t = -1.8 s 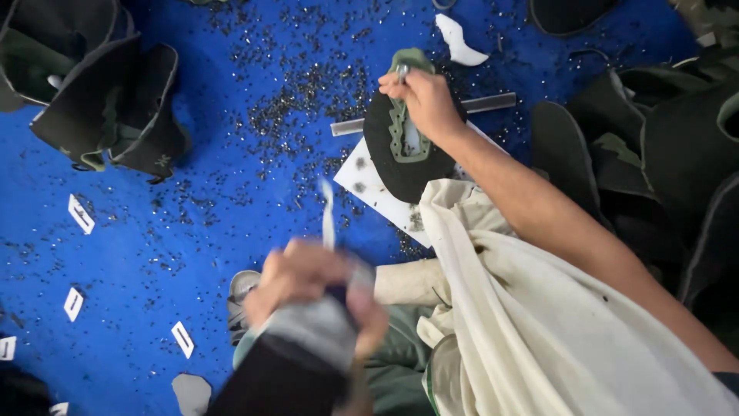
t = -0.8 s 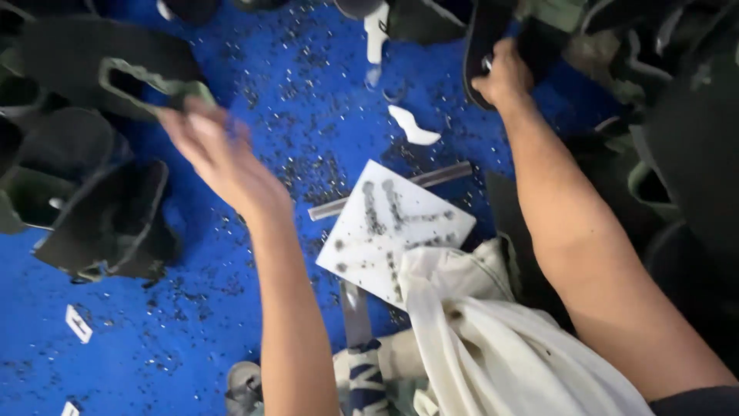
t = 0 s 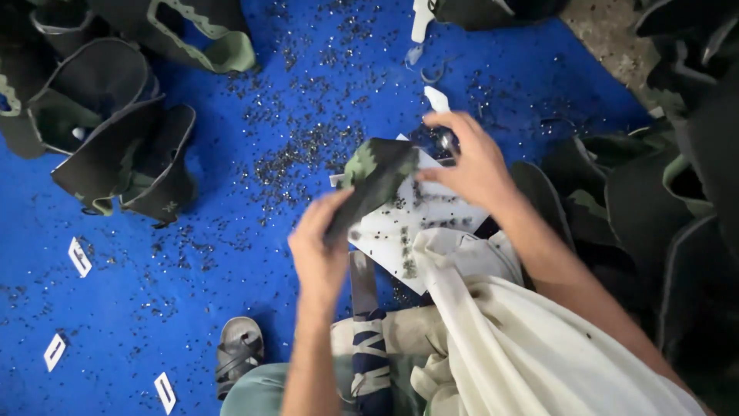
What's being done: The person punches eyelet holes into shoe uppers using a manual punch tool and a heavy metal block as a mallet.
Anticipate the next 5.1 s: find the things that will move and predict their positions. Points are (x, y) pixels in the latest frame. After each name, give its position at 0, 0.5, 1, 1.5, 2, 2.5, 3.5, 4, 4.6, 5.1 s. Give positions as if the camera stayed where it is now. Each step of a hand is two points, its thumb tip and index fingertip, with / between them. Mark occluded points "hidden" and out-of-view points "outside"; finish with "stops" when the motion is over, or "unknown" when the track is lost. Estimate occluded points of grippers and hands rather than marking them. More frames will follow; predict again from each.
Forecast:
metal hole punch: (446, 142) (447, 187) (475, 150) (462, 160) (449, 170) (435, 181) (410, 197) (417, 167) (416, 169) (412, 160)
metal bar mallet with wrapped handle: (367, 318) (367, 318) (367, 318) (367, 318) (367, 318) (367, 318) outside (351, 278) (370, 258) (394, 227)
black shoe upper with green trim: (372, 183) (401, 177) (397, 165) (404, 171) (400, 179) (400, 197) stops
left hand: (341, 218)/(346, 187) (373, 220)/(396, 197) (372, 195)/(348, 160) (366, 212)/(366, 168) (379, 247)/(397, 213) (396, 302)/(403, 267) (382, 371)/(331, 338) (389, 333)/(361, 323) (395, 310)/(369, 299) (402, 285)/(378, 269)
right hand: (418, 171)/(429, 125) (449, 169)/(427, 152) (483, 156)/(473, 129) (461, 157)/(449, 116) (454, 209)/(426, 184) (433, 196)/(422, 182) (406, 203)/(389, 192) (410, 162)/(406, 167) (412, 165)/(406, 172) (411, 176)/(400, 171)

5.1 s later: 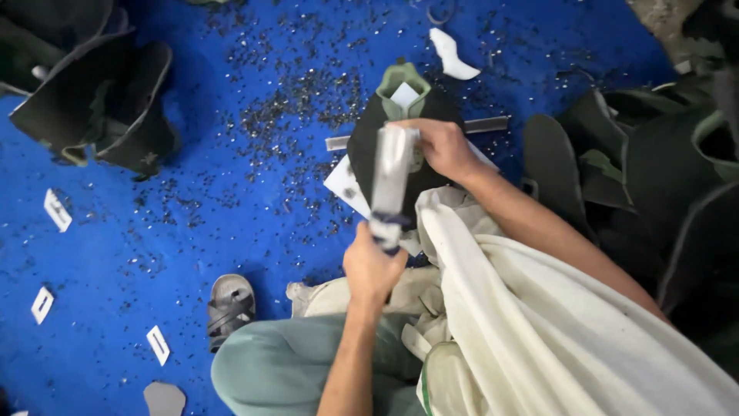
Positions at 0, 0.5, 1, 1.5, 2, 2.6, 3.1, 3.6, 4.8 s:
metal hole punch: (413, 114) (409, 103) (413, 87) (445, 68) (381, 144) (381, 138) (384, 114) (387, 101) (496, 63)
metal bar mallet with wrapped handle: (391, 185) (317, 341) (203, 330) (343, 218) (302, 388) (314, 357) (276, 373) (284, 233) (358, 270)
left hand: (398, 245)/(373, 228) (384, 259)/(347, 252) (371, 277)/(328, 271) (379, 265)/(351, 261) (368, 321)/(332, 302) (367, 284)/(335, 281) (359, 294)/(318, 289) (365, 277)/(332, 279) (368, 305)/(334, 297)
right hand: (411, 131)/(400, 125) (404, 109)/(398, 112) (411, 77)/(405, 88) (430, 71)/(423, 79) (380, 155)/(378, 159) (380, 146)/(370, 144) (377, 118)/(374, 120) (383, 95)/(378, 101) (486, 62)/(477, 57)

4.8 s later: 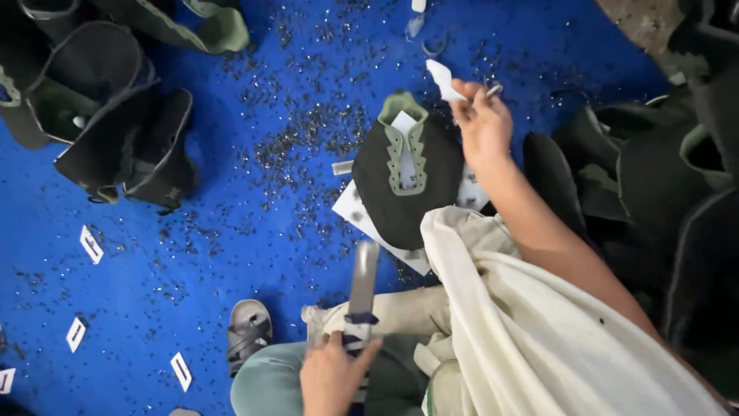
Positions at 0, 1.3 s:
metal hole punch: (485, 95) (452, 191)
metal bar mallet with wrapped handle: (361, 298) (379, 322)
black shoe upper with green trim: (406, 171) (375, 191)
left hand: (374, 333)/(340, 325) (352, 229)/(347, 216)
right hand: (475, 95)/(466, 90) (423, 216)/(425, 200)

